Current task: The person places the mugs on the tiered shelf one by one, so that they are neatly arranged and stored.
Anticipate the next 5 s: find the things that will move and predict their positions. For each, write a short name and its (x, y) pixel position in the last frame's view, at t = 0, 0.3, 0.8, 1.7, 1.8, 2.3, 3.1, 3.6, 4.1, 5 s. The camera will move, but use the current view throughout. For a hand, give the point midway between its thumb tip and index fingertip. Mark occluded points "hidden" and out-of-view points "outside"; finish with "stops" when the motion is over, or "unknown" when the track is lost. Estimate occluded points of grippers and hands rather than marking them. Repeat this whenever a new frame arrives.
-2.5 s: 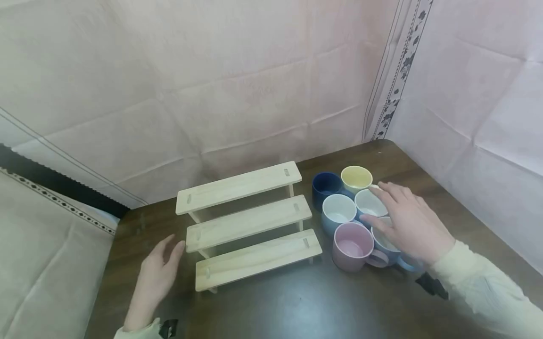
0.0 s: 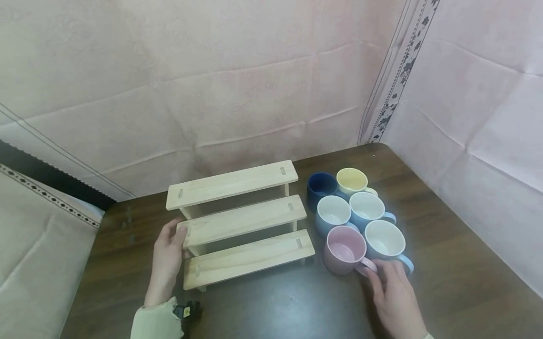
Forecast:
pink mug: (344, 250) (344, 251) (344, 252) (341, 252) (341, 252) (343, 246) (333, 227) (316, 218) (295, 213) (273, 197)
right hand: (366, 270) (365, 271) (363, 276) (362, 276) (363, 275) (367, 269) (359, 250) (341, 237) (320, 229) (299, 208)

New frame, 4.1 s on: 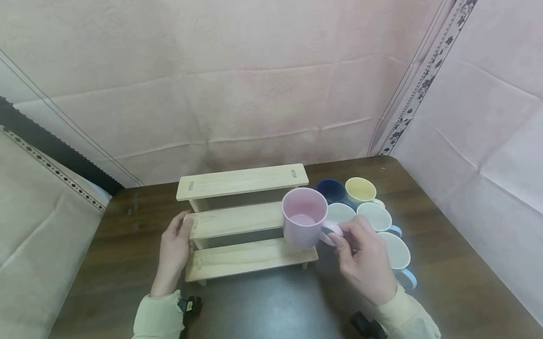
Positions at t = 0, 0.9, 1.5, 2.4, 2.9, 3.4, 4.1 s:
pink mug: (305, 218) (284, 199) (269, 190) (247, 178) (238, 171) (230, 166) (219, 164)
right hand: (328, 236) (309, 213) (293, 201) (272, 187) (262, 179) (253, 175) (240, 172)

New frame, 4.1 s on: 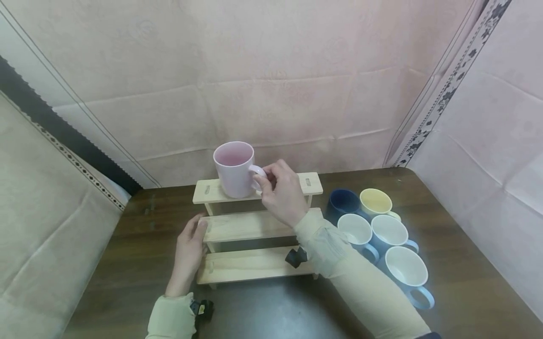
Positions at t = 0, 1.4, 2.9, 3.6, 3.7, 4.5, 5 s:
right hand: (255, 178) (248, 181) (430, 230) (439, 278) (431, 280) (428, 295) (418, 301)

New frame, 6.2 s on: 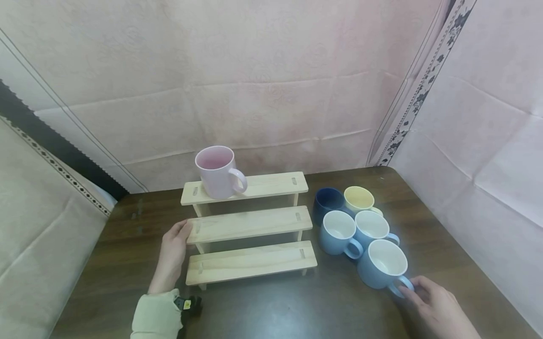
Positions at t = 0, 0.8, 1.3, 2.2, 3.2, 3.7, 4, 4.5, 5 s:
light blue mug: (383, 264) (383, 264) (383, 264) (383, 264) (384, 264) (386, 265) (391, 266) (400, 261) (399, 238)
right hand: (400, 289) (401, 289) (400, 289) (400, 288) (404, 288) (407, 289) (415, 290) (427, 283) (427, 260)

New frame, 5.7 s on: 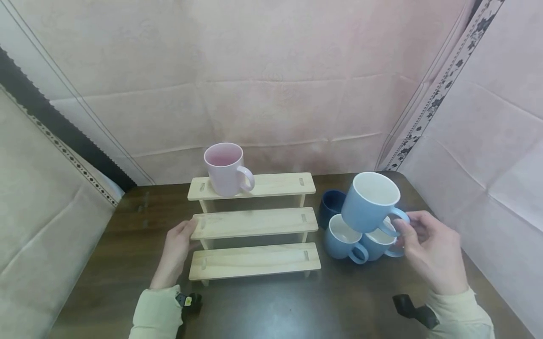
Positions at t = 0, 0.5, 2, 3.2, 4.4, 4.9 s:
light blue mug: (370, 202) (342, 183) (287, 165) (282, 167) stops
right hand: (395, 221) (365, 198) (305, 175) (301, 175) (301, 182) (340, 203)

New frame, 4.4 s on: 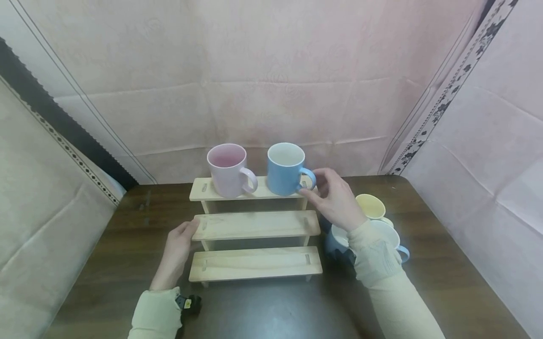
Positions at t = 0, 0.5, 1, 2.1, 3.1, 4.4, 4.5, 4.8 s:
right hand: (304, 184) (344, 207) (371, 236) (366, 258) (362, 260) stops

